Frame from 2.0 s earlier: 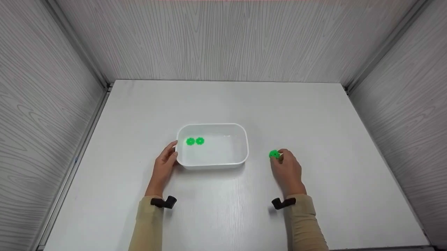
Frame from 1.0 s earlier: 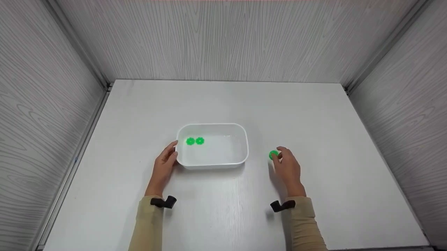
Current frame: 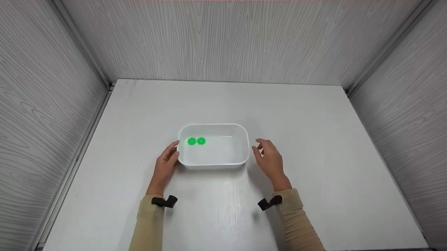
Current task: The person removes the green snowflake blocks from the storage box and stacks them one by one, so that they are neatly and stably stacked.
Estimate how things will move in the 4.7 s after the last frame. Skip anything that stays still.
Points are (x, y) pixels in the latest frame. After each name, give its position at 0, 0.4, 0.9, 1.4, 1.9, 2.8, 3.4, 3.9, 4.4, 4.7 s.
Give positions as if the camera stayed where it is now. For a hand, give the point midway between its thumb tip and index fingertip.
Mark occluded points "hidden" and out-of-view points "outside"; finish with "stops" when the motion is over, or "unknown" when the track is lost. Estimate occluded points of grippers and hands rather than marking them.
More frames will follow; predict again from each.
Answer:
right hand: (252, 141) (238, 139) (221, 139) (208, 136) (198, 137) (198, 140) (198, 141) (197, 138) (201, 135) (205, 135)

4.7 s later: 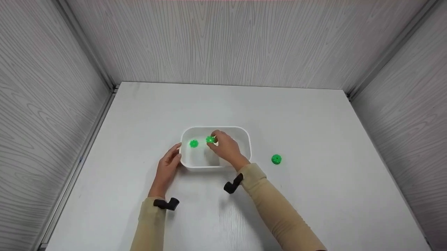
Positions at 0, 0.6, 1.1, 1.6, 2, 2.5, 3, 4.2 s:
green snowflake block: (210, 140) (220, 141) (230, 143) (241, 145) (251, 148) (265, 151) (280, 154) (278, 157)
right hand: (207, 137) (216, 138) (226, 140) (237, 142) (247, 144) (261, 148) (276, 150) (274, 153)

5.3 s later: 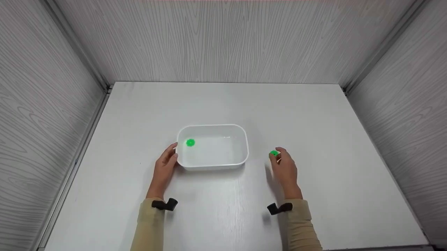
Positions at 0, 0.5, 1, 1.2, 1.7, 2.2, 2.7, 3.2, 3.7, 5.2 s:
right hand: (269, 148) (260, 141) (243, 137) (235, 137) (217, 134) (202, 135) (195, 135) (187, 137) (187, 141) (193, 141)

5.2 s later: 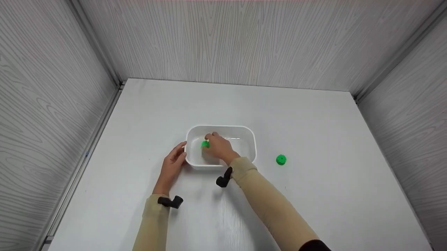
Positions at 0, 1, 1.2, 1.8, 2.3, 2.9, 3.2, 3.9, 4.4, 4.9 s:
green snowflake block: (205, 144) (213, 145) (215, 144) (223, 148) (240, 152) (273, 158) (282, 159) stops
right hand: (202, 140) (209, 141) (211, 141) (220, 146) (236, 149) (268, 154) (277, 157) stops

